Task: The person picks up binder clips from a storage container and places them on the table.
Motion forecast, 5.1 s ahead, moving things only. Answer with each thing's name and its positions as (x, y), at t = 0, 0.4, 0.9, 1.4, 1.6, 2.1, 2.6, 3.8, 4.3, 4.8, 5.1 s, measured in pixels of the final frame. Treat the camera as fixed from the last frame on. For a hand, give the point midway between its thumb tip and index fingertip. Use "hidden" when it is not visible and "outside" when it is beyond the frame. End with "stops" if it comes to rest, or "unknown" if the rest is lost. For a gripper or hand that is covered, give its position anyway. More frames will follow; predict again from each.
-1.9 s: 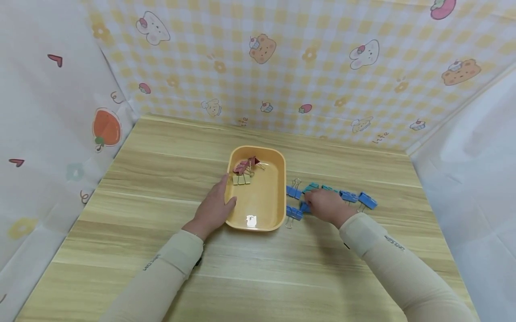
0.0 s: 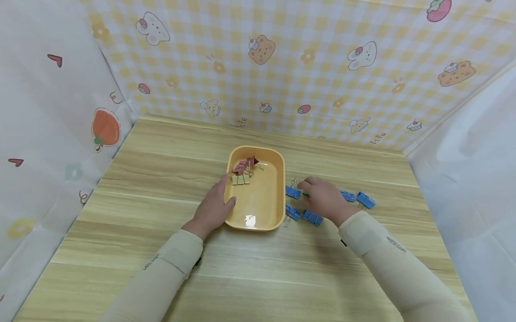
right hand: (299, 195) (282, 186) (262, 182) (244, 183) (240, 183) (236, 183) stops

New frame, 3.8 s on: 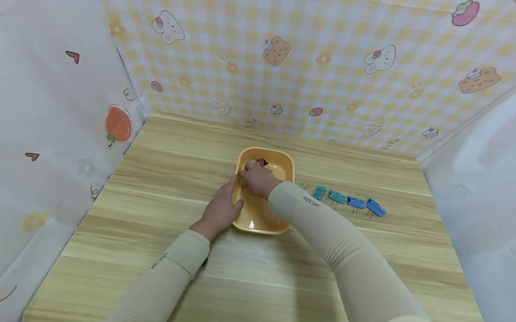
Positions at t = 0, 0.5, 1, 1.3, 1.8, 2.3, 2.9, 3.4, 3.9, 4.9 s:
yellow binder clip: (244, 182) (244, 183) (246, 181) (247, 181) (251, 180) (262, 179) (281, 182) (301, 185) (320, 192) (340, 207)
right hand: (242, 182) (243, 184) (245, 183) (246, 182) (249, 179) (259, 182) (278, 184) (297, 187) (314, 194) (338, 209)

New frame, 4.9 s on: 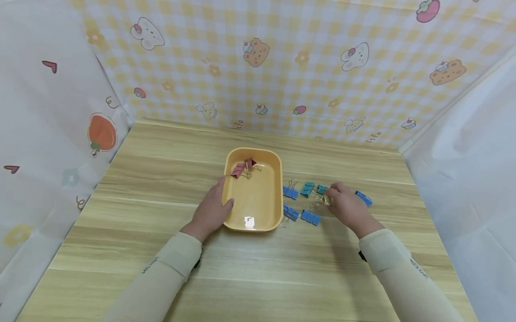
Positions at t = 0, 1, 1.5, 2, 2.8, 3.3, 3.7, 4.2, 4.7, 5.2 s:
yellow binder clip: (326, 200) (326, 208) (326, 213) (326, 217) (324, 218) (324, 219) hidden hidden hidden hidden
right hand: (325, 203) (326, 212) (326, 216) (324, 220) (325, 225) (324, 216) (313, 202) (293, 186) (272, 173) (256, 166)

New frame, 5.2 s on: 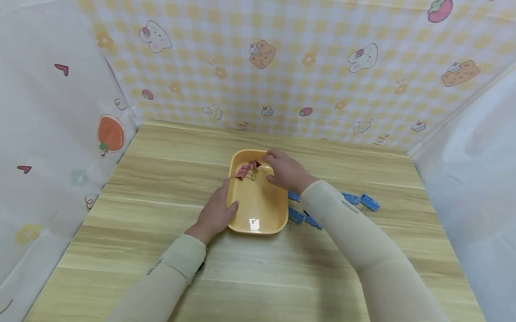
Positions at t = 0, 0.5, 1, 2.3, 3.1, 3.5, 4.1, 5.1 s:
pink binder clip: (255, 165) (255, 165) (254, 164) (251, 166) (254, 165) (257, 164) (255, 165) (273, 167)
right hand: (261, 168) (255, 167) (251, 168) (250, 169) (251, 167) (253, 168) (250, 168) (266, 169)

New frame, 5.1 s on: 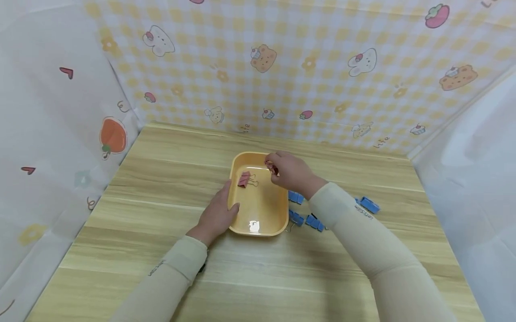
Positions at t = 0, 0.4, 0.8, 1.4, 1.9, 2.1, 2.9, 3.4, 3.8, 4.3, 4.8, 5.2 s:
pink binder clip: (273, 169) (287, 169) (303, 173) (325, 184) (338, 191) (342, 195) (353, 210) (355, 214) (354, 217) (351, 219) stops
right hand: (266, 170) (280, 171) (296, 174) (320, 186) (334, 193) (337, 197) (348, 214) (353, 220) (352, 222) (351, 224) stops

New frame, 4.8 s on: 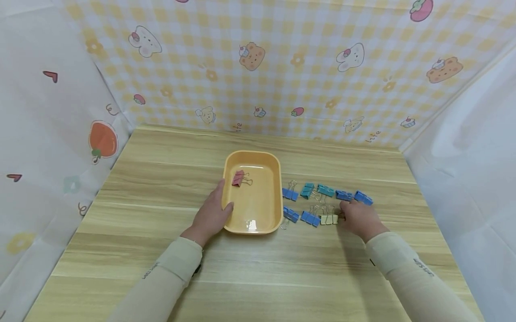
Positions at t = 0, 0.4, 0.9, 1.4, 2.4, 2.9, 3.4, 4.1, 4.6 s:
right hand: (342, 219) (342, 220) (343, 220) (343, 221) (340, 211) (333, 200) (319, 188) (288, 175) (262, 169)

